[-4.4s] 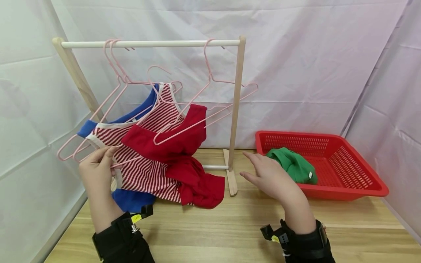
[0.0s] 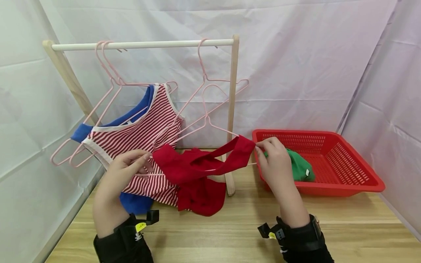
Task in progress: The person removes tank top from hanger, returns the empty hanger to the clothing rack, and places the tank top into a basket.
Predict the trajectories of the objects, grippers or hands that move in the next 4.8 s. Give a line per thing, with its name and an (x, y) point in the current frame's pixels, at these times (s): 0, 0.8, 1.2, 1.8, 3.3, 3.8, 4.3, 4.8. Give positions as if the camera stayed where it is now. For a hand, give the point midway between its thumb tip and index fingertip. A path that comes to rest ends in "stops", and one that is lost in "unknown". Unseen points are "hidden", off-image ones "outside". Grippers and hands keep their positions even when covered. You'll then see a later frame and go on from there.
red tank top: (197, 174) (199, 173) (199, 174) (201, 179) (201, 169) (201, 166) (209, 179) (209, 180)
pink wire hanger: (207, 123) (210, 121) (214, 125) (230, 133) (254, 131) (262, 128) (256, 130) (248, 133)
left hand: (149, 157) (157, 159) (159, 160) (172, 161) (153, 149) (156, 149) (163, 151) (164, 150)
right hand: (256, 148) (262, 143) (262, 142) (258, 144) (270, 140) (274, 139) (269, 141) (263, 143)

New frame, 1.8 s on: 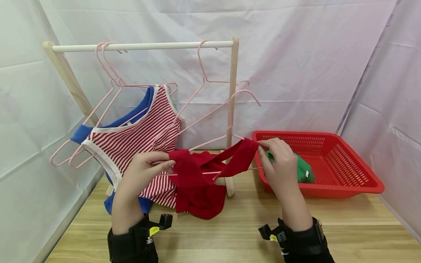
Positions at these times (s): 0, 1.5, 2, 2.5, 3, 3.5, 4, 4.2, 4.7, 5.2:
red tank top: (201, 180) (201, 171) (200, 168) (209, 180) (209, 182) (210, 184) stops
pink wire hanger: (230, 134) (254, 133) (261, 129) (256, 131) (248, 134) (236, 142) (234, 141) (232, 141) (220, 139) (207, 132)
left hand: (172, 162) (153, 150) (156, 150) (163, 152) (164, 152) (183, 166) (177, 163) (173, 162) (160, 163) (150, 162)
right hand: (258, 145) (270, 142) (273, 140) (269, 142) (263, 144) (253, 148) (252, 148) (250, 150) (246, 152) (251, 150)

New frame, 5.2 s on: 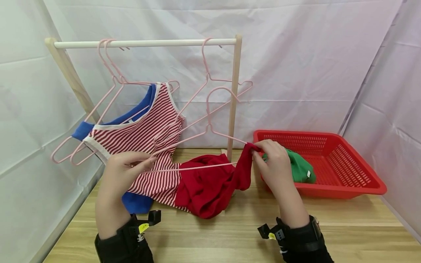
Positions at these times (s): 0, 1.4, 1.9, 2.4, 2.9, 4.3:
red tank top: (210, 184) (212, 185) (213, 186) (214, 187) (218, 192) (218, 192)
pink wire hanger: (209, 131) (195, 131) (190, 129) (185, 127) (181, 116) (104, 88)
left hand: (151, 161) (139, 162) (136, 162) (132, 162) (131, 156) (93, 154)
right hand: (253, 149) (258, 152) (260, 153) (259, 155) (255, 152) (254, 152)

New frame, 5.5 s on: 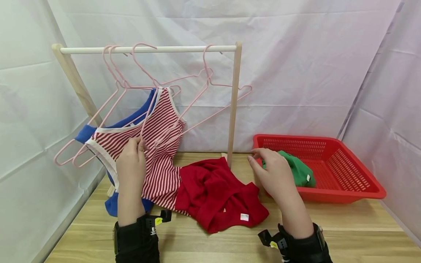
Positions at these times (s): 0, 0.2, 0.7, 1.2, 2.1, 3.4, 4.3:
pink wire hanger: (159, 86) (162, 86) (174, 85) (182, 84) (186, 86) (181, 86) (181, 86)
left hand: (141, 142) (144, 141) (152, 137) (157, 135) (158, 131) (166, 138) (192, 153)
right hand: (250, 157) (250, 157) (250, 158) (248, 159) (247, 159) (225, 177) (209, 194)

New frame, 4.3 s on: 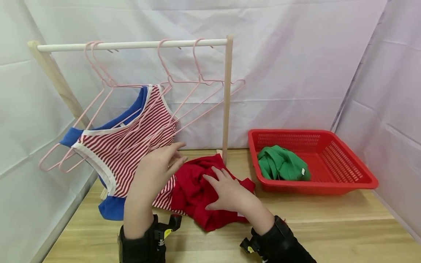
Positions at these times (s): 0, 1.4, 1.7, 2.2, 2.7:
red tank top: (201, 192) (201, 191) (199, 191) (203, 192) (211, 186)
left hand: (185, 152) (185, 177) (185, 179) (185, 181) (182, 173)
right hand: (204, 193) (207, 191) (205, 188) (211, 186) (219, 171)

